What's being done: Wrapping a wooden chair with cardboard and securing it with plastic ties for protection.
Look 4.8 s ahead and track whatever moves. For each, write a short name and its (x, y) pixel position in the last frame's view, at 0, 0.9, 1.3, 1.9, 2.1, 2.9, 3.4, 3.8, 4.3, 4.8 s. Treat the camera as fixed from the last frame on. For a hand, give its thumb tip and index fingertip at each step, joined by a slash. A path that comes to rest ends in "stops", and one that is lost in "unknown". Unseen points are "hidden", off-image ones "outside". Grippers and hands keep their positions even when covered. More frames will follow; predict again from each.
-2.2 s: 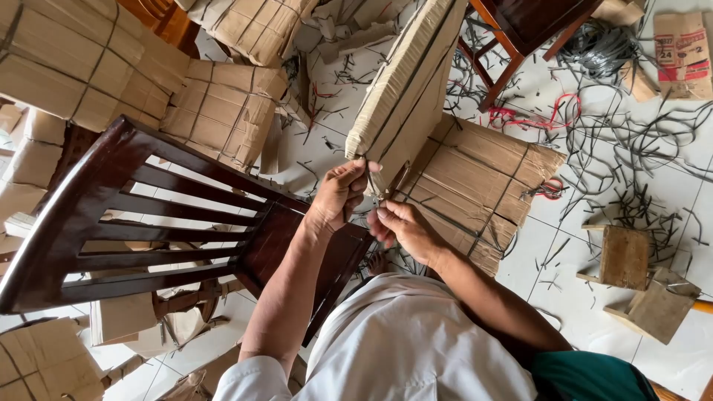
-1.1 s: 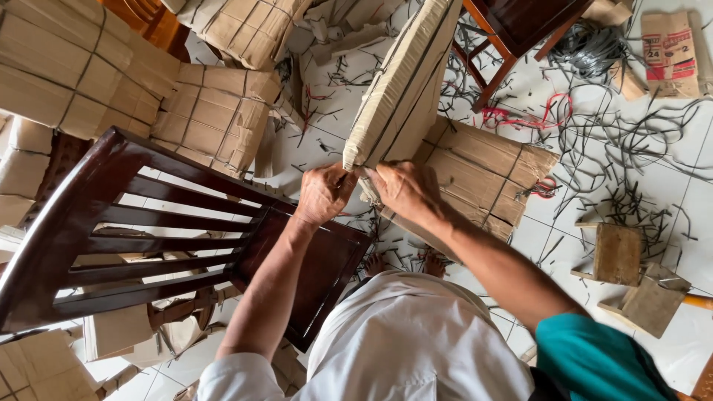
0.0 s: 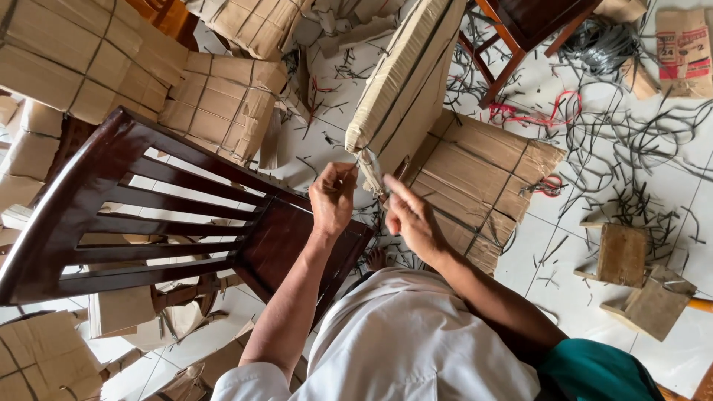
dark grey plastic tie with looped end: (368, 169) (357, 161) (356, 165) (358, 163) (363, 161) (359, 154) (362, 155) (372, 147) (375, 146) (364, 158)
left hand: (355, 170)/(359, 167) (357, 172)/(362, 171) (355, 175)/(351, 172) (358, 177)/(358, 167) (361, 176)/(358, 181) (336, 143)/(335, 164) (348, 155)/(346, 172) (347, 159)/(358, 178) (360, 177)/(354, 171) (387, 194)/(385, 190)
right hand: (395, 197)/(388, 181) (377, 190)/(358, 167) (361, 177)/(362, 164) (364, 170)/(363, 172) (373, 160)/(367, 168) (395, 130)/(392, 144) (384, 118)/(387, 129) (399, 112)/(393, 123) (412, 127)/(404, 133) (373, 181)/(379, 184)

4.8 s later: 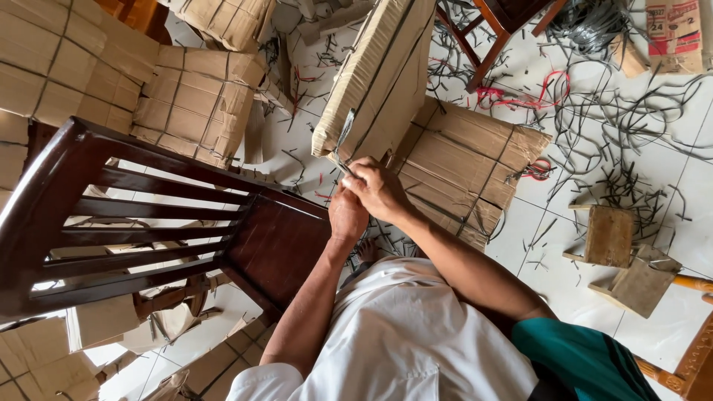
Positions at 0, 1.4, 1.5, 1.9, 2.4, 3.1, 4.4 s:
dark grey plastic tie with looped end: (338, 156) (351, 138) (351, 138) (350, 138) (353, 138) (353, 141) (342, 148)
left hand: (364, 192)/(362, 187) (384, 168)/(369, 147) (385, 170)/(368, 147) (386, 168)/(368, 145) (387, 175)/(370, 148) (368, 159)/(369, 158) (353, 188)/(352, 189)
right hand: (346, 181)/(353, 183) (374, 137)/(372, 139) (374, 138)/(371, 141) (375, 128)/(374, 130) (383, 145)/(369, 142) (381, 157)/(363, 157) (347, 174)/(356, 180)

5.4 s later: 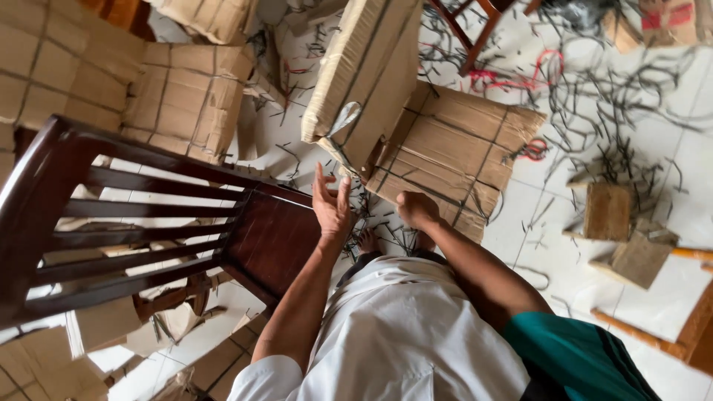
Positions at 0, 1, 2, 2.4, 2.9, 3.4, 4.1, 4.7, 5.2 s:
long dark grey plastic tie: hidden hidden hidden hidden hidden (563, 163) (580, 153) (558, 156) (575, 171)
left hand: (348, 178)/(318, 164) (366, 182)/(336, 184) (472, 279)/(457, 276) (474, 281)/(461, 282) (532, 199)/(520, 183) (508, 183)/(500, 169) (508, 184)/(504, 173) (523, 191)/(520, 192) (480, 190)/(499, 186)
right hand: (399, 204)/(401, 205) (476, 247)/(469, 247) (583, 275)/(578, 277) (614, 261)/(609, 265) (593, 222)/(591, 226) (548, 185)/(550, 180) (574, 163)/(574, 158) (533, 187)/(524, 185) (633, 165)/(638, 172)

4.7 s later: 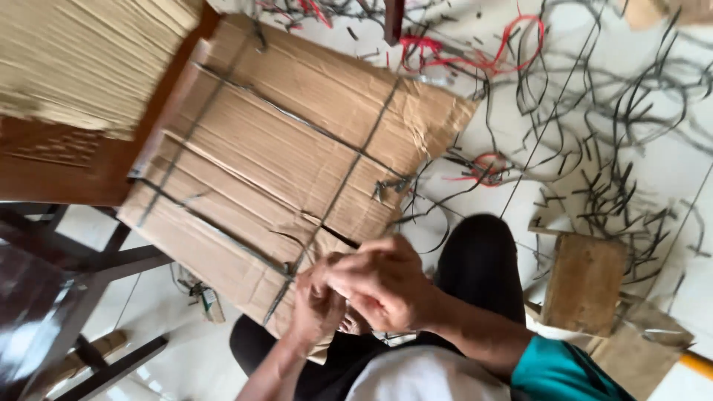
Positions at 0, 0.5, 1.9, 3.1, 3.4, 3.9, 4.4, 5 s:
left hand: (344, 287)/(353, 279) outside unknown

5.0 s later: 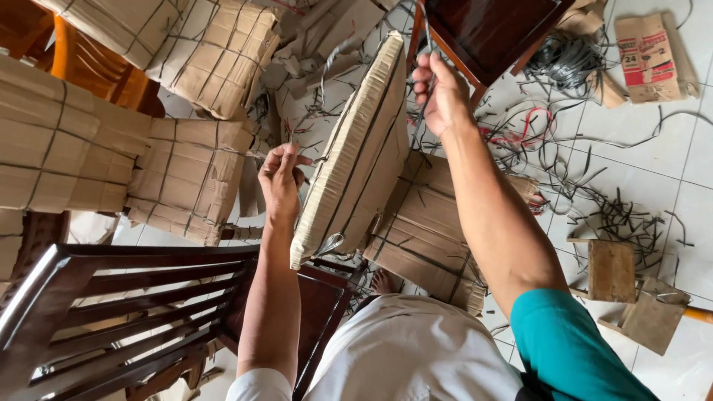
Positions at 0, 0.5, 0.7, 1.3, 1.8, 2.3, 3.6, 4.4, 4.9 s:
long dark grey plastic tie: (362, 39) (421, 129) (416, 141) (412, 91) (396, 151) (380, 219) (367, 249) (370, 271) (380, 278)
left hand: (290, 147)/(296, 151) (318, 176)/(320, 174) (318, 196)/(321, 195) (321, 229)/(320, 224) (335, 259)/(342, 265) (355, 258)/(359, 267) (367, 258)/(370, 268) (356, 269)/(361, 275) (356, 265)/(360, 272)
right hand: (432, 55)/(418, 61) (434, 100)/(421, 99) (426, 111)/(414, 113) (418, 71)/(414, 86) (405, 145)/(395, 152) (378, 228)/(371, 237) (374, 272)/(375, 253) (391, 278)/(390, 282) (413, 297)/(415, 301)

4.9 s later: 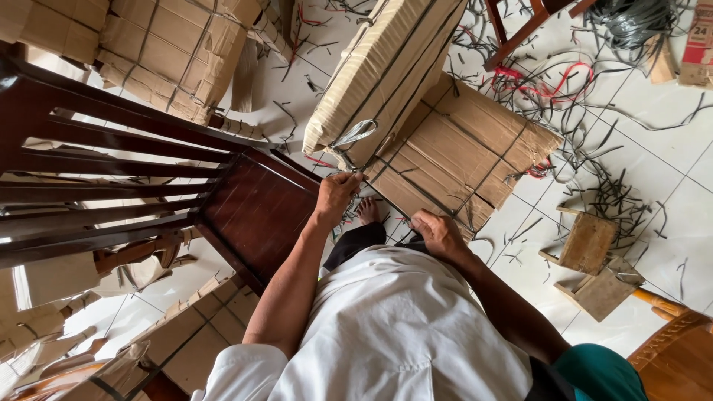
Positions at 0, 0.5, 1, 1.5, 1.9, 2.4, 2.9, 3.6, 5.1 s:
long dark grey plastic tie: (382, 194) (369, 173) (364, 167) (366, 167) (366, 168) (365, 170) (367, 170) (367, 168) (357, 170)
left hand: (360, 175)/(362, 184) (360, 175)/(360, 185) (361, 177)/(362, 183) (370, 178)/(370, 173) (359, 175)/(356, 170) (348, 173)/(353, 174) (360, 172)/(361, 178) (358, 166)/(361, 175) (326, 149)/(326, 157)
right hand: (413, 221)/(413, 225) (379, 183)/(379, 172) (361, 171)/(364, 178) (362, 175)/(368, 178) (362, 177)/(367, 181) (365, 179)/(368, 181) (363, 180)/(368, 181) (365, 179)/(364, 179) (382, 144)/(380, 161)

